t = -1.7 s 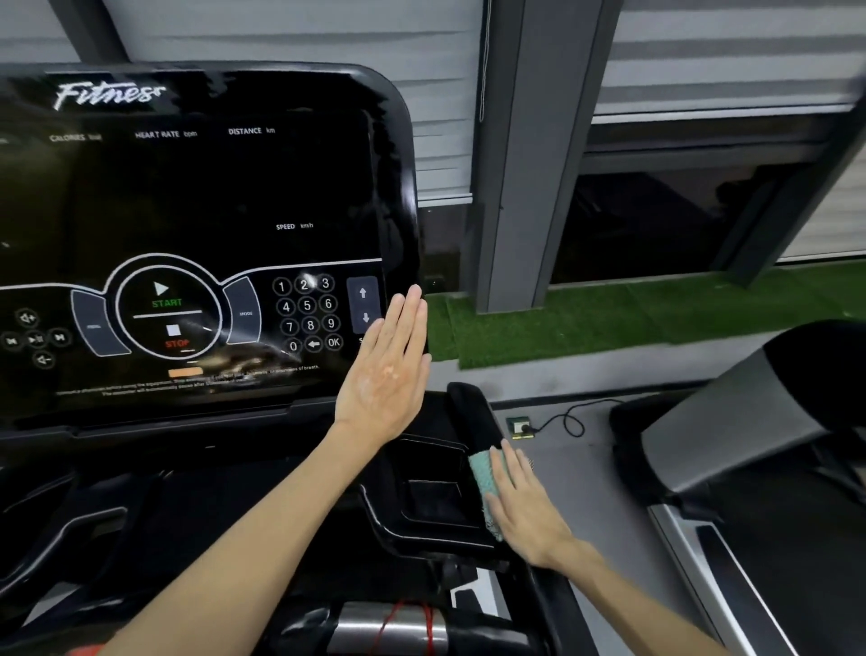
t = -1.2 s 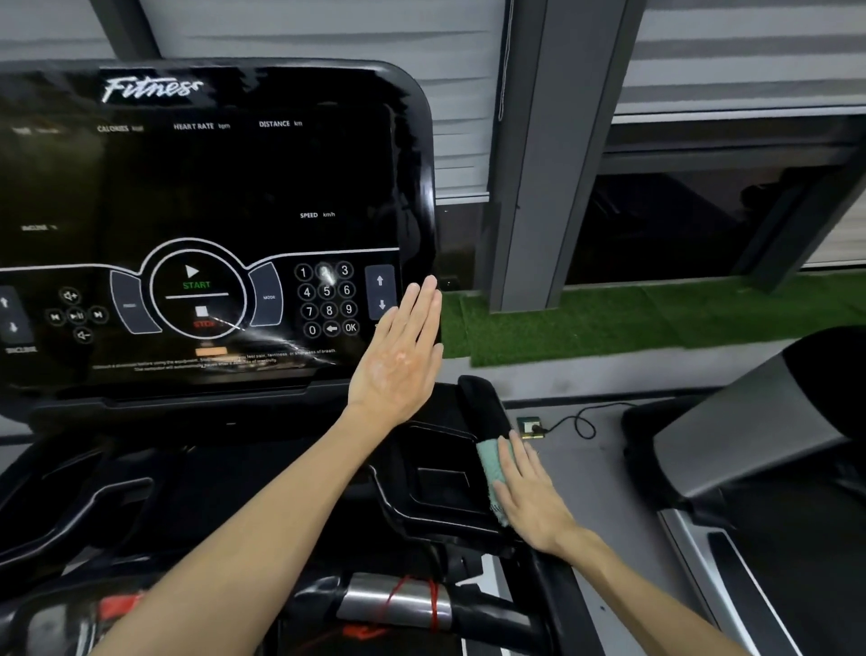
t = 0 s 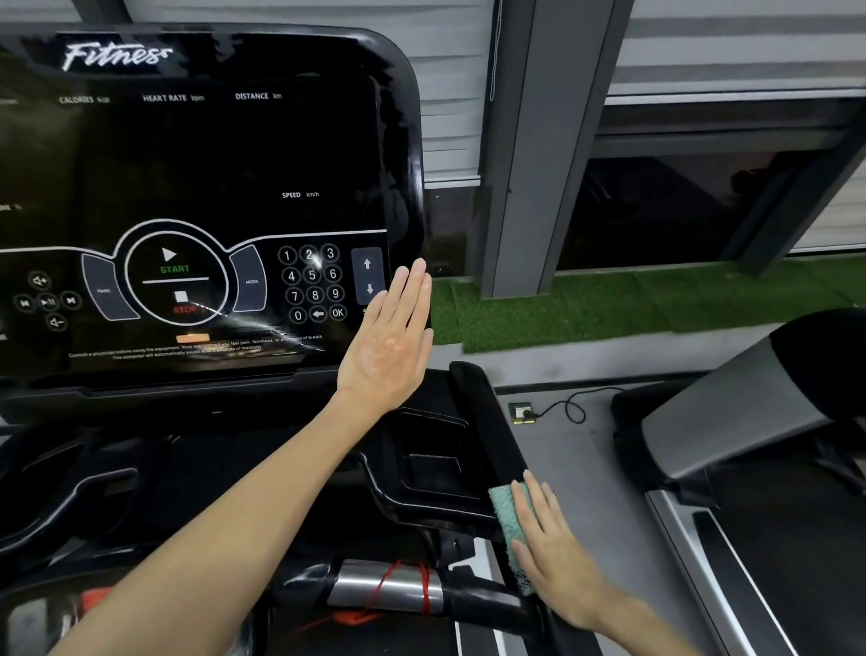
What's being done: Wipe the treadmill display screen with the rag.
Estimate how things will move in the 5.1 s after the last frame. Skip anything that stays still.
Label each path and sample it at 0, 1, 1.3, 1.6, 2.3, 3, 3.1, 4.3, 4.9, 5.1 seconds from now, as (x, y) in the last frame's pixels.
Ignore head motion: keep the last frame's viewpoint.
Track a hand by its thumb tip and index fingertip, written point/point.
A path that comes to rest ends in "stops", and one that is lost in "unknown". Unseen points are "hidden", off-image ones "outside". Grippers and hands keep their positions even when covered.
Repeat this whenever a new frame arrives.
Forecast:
green cleaning rag: (510, 527) (481, 496) (387, 493) (453, 511) (377, 500) (369, 476) (369, 476) (480, 500) (452, 388) (461, 429)
right hand: (514, 531)/(520, 478) (452, 525)/(431, 476) (398, 521)/(366, 477) (458, 533)/(431, 477) (390, 522)/(373, 467) (356, 488)/(365, 428) (366, 502)/(366, 438) (486, 521)/(478, 462) (452, 388)/(463, 357) (468, 434)/(473, 395)

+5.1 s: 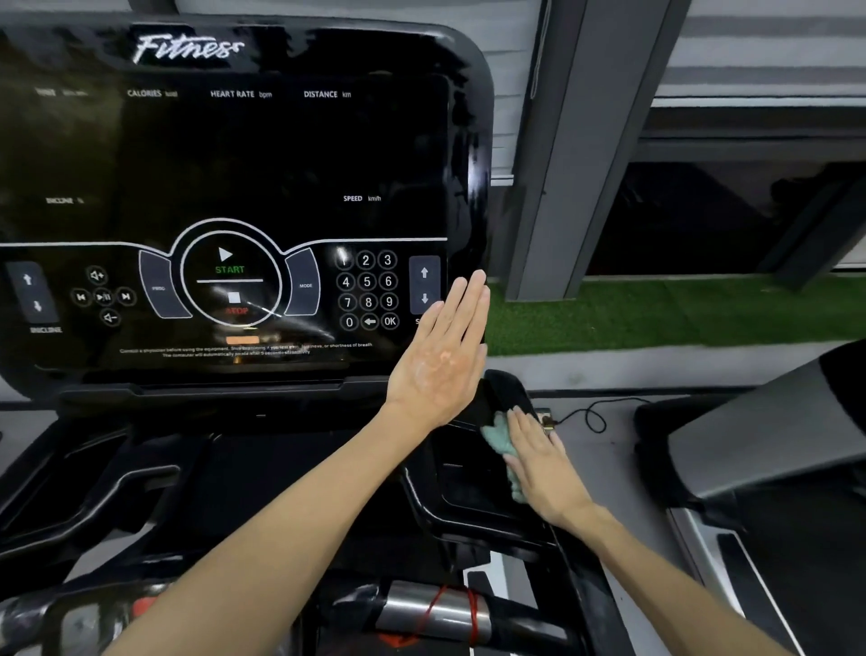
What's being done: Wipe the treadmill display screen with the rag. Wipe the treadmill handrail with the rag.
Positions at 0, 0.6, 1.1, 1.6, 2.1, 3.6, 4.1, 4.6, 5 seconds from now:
green cleaning rag: (502, 444) (548, 494) outside (548, 633) (516, 606) (472, 627) (403, 629) (410, 606) (393, 604)
left hand: (479, 340)/(471, 283) (425, 423)/(426, 360) (309, 583)/(307, 570) (286, 624)/(289, 546) (287, 623)/(290, 549) (287, 625)/(287, 548) (284, 625)/(289, 547) (272, 630)/(289, 548) (273, 632)/(290, 547)
right hand: (511, 451)/(515, 408) (576, 465)/(541, 472) outside/(594, 632) (521, 646)/(533, 599) (508, 631)/(522, 576) outside/(489, 589) (314, 654)/(342, 553) (327, 594)/(327, 542) (332, 607)/(336, 560)

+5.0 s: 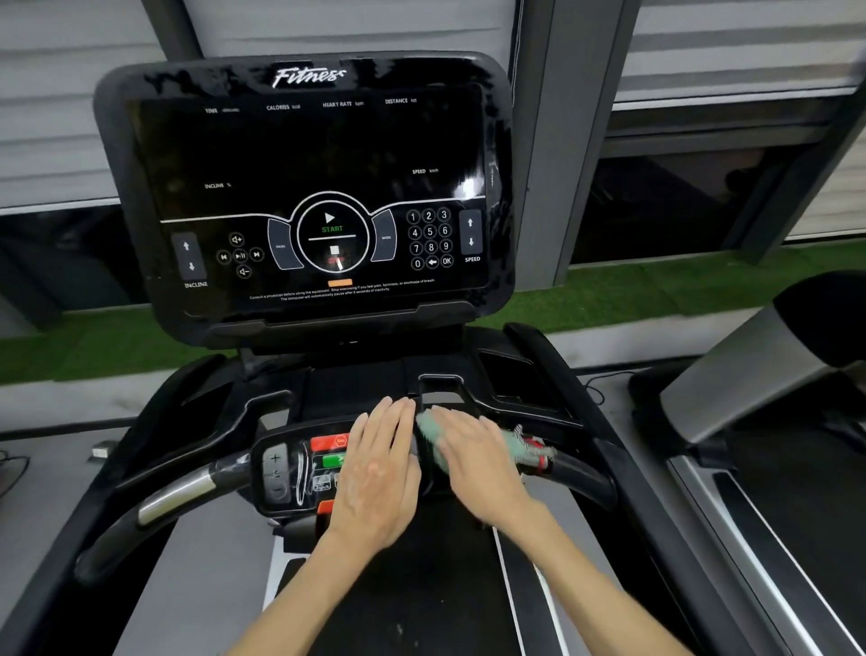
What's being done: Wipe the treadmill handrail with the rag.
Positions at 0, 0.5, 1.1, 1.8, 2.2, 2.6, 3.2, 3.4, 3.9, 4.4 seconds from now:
green cleaning rag: (480, 438) (486, 446) (481, 445) (476, 441) (447, 449) (453, 442) (457, 439) (544, 456) (472, 434) (572, 467)
right hand: (442, 437)/(431, 424) (453, 469)/(439, 423) (451, 454)/(451, 422) (448, 452)/(449, 423) (443, 408)/(449, 423) (459, 453)/(459, 422) (472, 447)/(464, 427) (565, 457)/(552, 470) (447, 431)/(441, 429) (583, 467)/(582, 481)

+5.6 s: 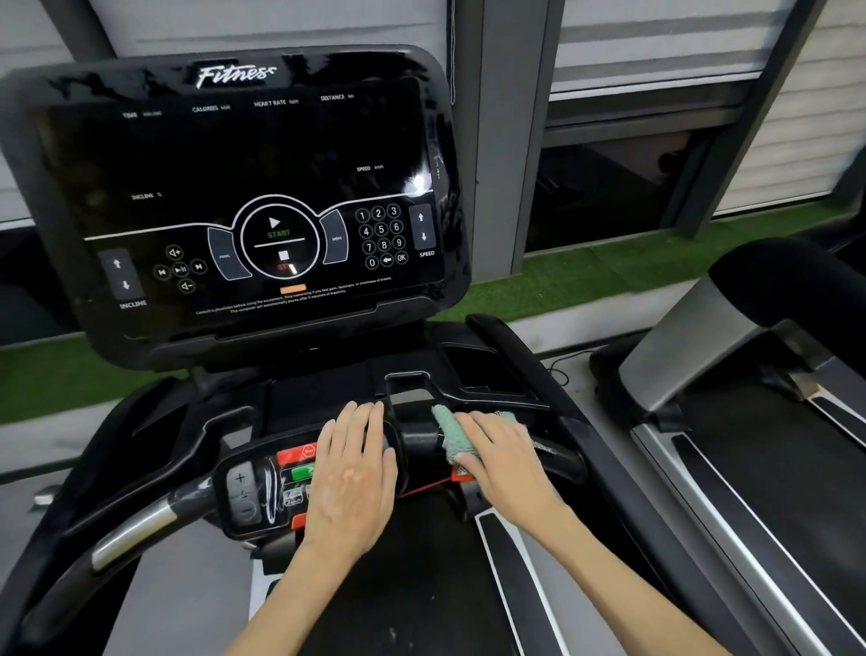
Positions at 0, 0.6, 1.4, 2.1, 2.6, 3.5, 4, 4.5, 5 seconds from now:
green cleaning rag: (460, 434) (434, 435) (512, 437) (445, 410) (418, 476) (397, 439) (372, 427) (376, 453) (380, 481)
left hand: (383, 449)/(371, 410) (384, 448)/(373, 411) (383, 449)/(372, 411) (406, 431)/(380, 387) (409, 462)/(399, 437) (299, 535)/(231, 439) (295, 538)/(234, 442) (298, 539)/(237, 444) (289, 527)/(219, 454)
right hand: (458, 451)/(458, 415) (437, 426)/(427, 420) (508, 446)/(515, 416) (455, 377)/(427, 389) (417, 474)/(398, 446) (410, 457)/(390, 419) (391, 443)/(373, 418) (392, 475)/(376, 445) (403, 504)/(378, 473)

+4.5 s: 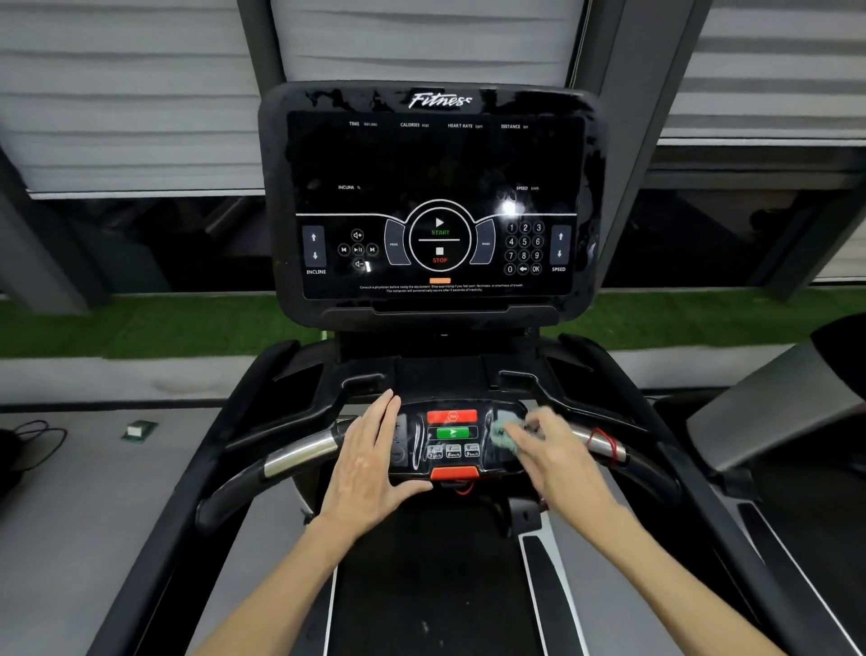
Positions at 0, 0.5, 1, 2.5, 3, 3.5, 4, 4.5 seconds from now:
green cleaning rag: (506, 431) (505, 456) (491, 472) (449, 461) (432, 446) (412, 448) (399, 458) (384, 466)
left hand: (432, 488)/(393, 398) (431, 475)/(374, 405) (427, 480)/(378, 404) (423, 480)/(378, 402) (422, 479)/(378, 402) (417, 478)/(378, 400) (414, 477)/(369, 397) (392, 481)/(362, 410)
right hand: (517, 453)/(508, 424) (523, 480)/(507, 448) (518, 512)/(488, 463) (473, 486)/(448, 450) (451, 467)/(431, 436) (424, 471)/(418, 443) (421, 477)/(406, 457) (403, 486)/(384, 463)

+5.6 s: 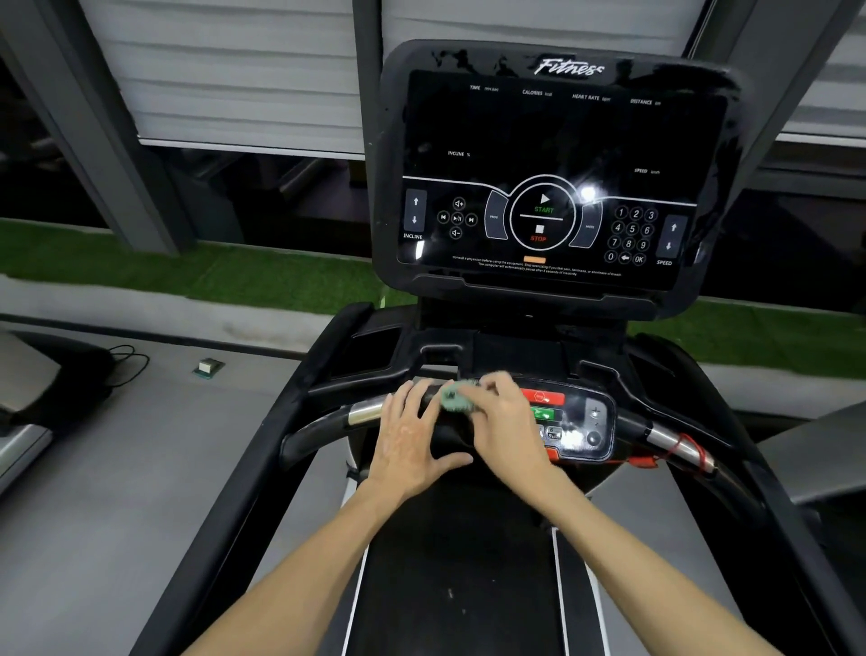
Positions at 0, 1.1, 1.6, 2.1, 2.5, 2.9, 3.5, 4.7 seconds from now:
green cleaning rag: (457, 398) (521, 449) (484, 443) (523, 440) (600, 449) (602, 420) (565, 396) (472, 391)
left hand: (471, 451)/(443, 384) (469, 470)/(443, 381) (466, 475)/(444, 384) (471, 472)/(446, 382) (470, 469)/(445, 382) (469, 470)/(445, 381) (470, 471)/(444, 382) (462, 470)/(432, 372)
right hand: (474, 410)/(458, 388) (551, 477)/(517, 455) (506, 477)/(473, 452) (544, 468)/(513, 456) (624, 482)/(592, 471) (632, 444)/(600, 431) (591, 416)/(558, 397) (506, 402)/(465, 370)

